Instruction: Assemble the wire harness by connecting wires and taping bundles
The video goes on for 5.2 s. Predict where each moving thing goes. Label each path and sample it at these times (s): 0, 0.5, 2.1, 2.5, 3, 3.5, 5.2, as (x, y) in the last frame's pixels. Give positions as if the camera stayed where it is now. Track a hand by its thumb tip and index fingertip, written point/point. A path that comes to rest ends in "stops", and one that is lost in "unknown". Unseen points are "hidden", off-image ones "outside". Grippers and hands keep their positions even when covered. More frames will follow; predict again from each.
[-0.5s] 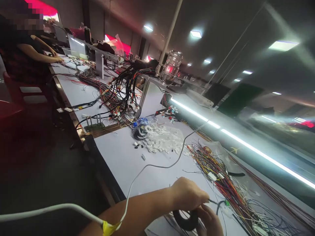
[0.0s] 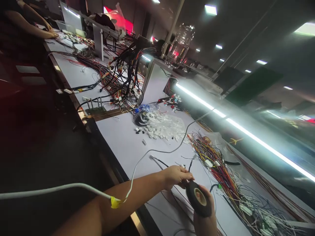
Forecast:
large black tape roll: (199, 198) hidden (177, 180) (179, 176) (181, 184) (199, 180) outside
partly taped multicolored wire harness: (185, 197) (192, 209) (210, 216) (211, 215) (209, 212) (207, 211) (218, 214)
left hand: (194, 176)/(194, 182) (202, 203)/(200, 207) (203, 183)/(203, 185) (194, 183)/(189, 181) (192, 174)/(187, 173) (195, 177)/(191, 174) (197, 168)/(193, 172)
right hand: (194, 194)/(198, 187) (198, 190)/(192, 186) (191, 179)/(189, 176) (186, 187)/(182, 182) (180, 187)/(183, 177) (200, 181)/(202, 175) outside

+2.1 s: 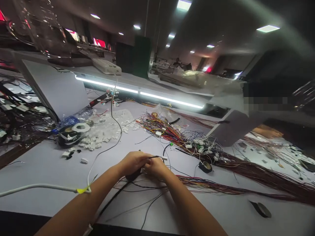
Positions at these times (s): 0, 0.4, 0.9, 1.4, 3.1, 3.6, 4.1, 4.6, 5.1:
large black tape roll: (133, 174) (130, 172) (133, 177) (151, 158) (189, 188) (197, 190) (188, 187) (180, 185) (144, 159)
partly taped multicolored wire harness: (165, 180) (168, 176) (166, 175) (163, 177) (168, 174) (167, 176) (168, 175) (168, 174) (158, 172)
left hand: (150, 160)/(153, 160) (150, 163)/(146, 165) (147, 157)/(144, 159) (143, 160)/(143, 159) (142, 152)/(143, 156) (128, 153)/(131, 155) (142, 159)/(143, 158) (137, 159)/(140, 159) (142, 165)/(140, 160)
right hand: (145, 162)/(143, 161) (142, 174)/(138, 173) (137, 178)/(134, 169) (152, 158)/(154, 151) (183, 200)/(173, 196) (147, 167)/(147, 165) (162, 171)/(158, 164) (186, 196)/(179, 188) (147, 163)/(144, 160)

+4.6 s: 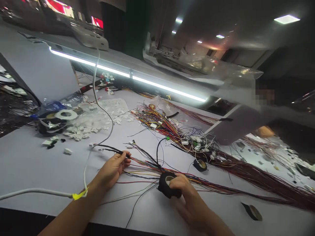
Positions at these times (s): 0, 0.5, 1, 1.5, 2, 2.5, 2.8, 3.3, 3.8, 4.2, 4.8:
large black tape roll: (169, 184) (132, 155) (124, 158) (125, 169) (133, 165) (154, 149) (140, 165) (147, 169) (163, 150) (157, 164) (157, 164)
partly taped multicolored wire harness: (157, 172) (146, 170) (146, 168) (148, 176) (152, 175) (156, 173) (163, 173) (170, 173) (164, 171) (174, 174) (176, 175)
left hand: (126, 153)/(129, 154) (128, 161)/(128, 155) (126, 161)/(129, 159) (129, 153)/(131, 154) (133, 155)/(138, 154) (135, 152)/(139, 151) (138, 143)/(140, 141) (145, 142)/(147, 142) (151, 145)/(155, 146) (164, 142)/(165, 143) (177, 143)/(175, 145)
right hand: (174, 197)/(167, 189) (135, 160)/(131, 156) (129, 155)/(122, 149) (130, 168)/(126, 154) (136, 155)/(134, 153) (151, 149)/(151, 144) (148, 164)/(146, 153) (156, 164)/(156, 150) (165, 149)/(165, 145) (162, 162)/(163, 153) (167, 161)/(166, 150)

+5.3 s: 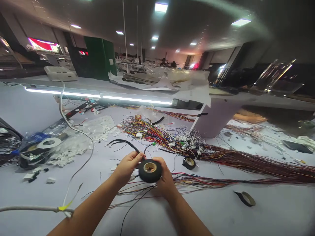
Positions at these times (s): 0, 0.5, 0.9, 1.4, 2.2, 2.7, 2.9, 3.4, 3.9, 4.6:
large black tape roll: (150, 170) (144, 177) (163, 171) (155, 175) (141, 181) (142, 180) (146, 179) (160, 174) (157, 166) (140, 179)
partly taped multicolored wire harness: (155, 184) (159, 182) (155, 180) (160, 180) (161, 181) (163, 182) (163, 183) (155, 185) (162, 183) (173, 179)
left hand: (143, 154)/(145, 160) (159, 163)/(159, 167) (148, 153)/(151, 157) (163, 172)/(158, 174) (153, 164)/(148, 170) (153, 162)/(150, 166) (154, 163)/(151, 167) (153, 164)/(150, 170) (154, 177)/(154, 179) (151, 172)/(151, 172)
right hand: (154, 172)/(153, 162) (152, 169)/(151, 159) (161, 170)/(161, 161) unknown

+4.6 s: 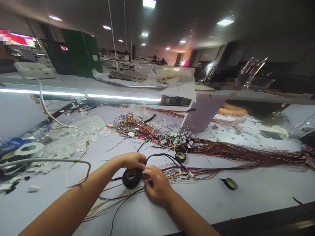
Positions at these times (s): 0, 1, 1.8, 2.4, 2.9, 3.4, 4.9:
large black tape roll: (132, 176) (137, 184) (149, 167) (131, 196) (175, 181) (179, 202) (179, 202)
partly taped multicolored wire harness: (165, 173) (158, 173) (158, 171) (150, 171) (141, 171) (136, 172) (149, 179)
right hand: (149, 182)/(143, 176) (149, 183)/(140, 181) (145, 175)/(141, 171) (137, 207)/(128, 209) (170, 192)/(163, 187) (135, 171)/(131, 169) (164, 181)/(160, 179)

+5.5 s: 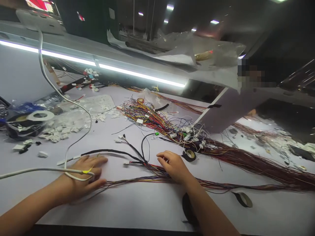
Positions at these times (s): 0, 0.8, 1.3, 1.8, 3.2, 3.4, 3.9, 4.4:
partly taped multicolored wire harness: (153, 170) (151, 164) (151, 165) (153, 166) (148, 172) (158, 167) (159, 166) (152, 165)
left hand: (102, 180)/(98, 179) (133, 140)/(137, 141) (119, 142)/(127, 144) (86, 158)/(104, 157) (152, 175)/(154, 178) (153, 166)/(154, 169) (156, 164)/(153, 167) (136, 158)/(141, 150)
right hand: (159, 158)/(156, 156) (158, 141)/(157, 143) (129, 175)/(123, 176) (178, 172)/(173, 166) unknown

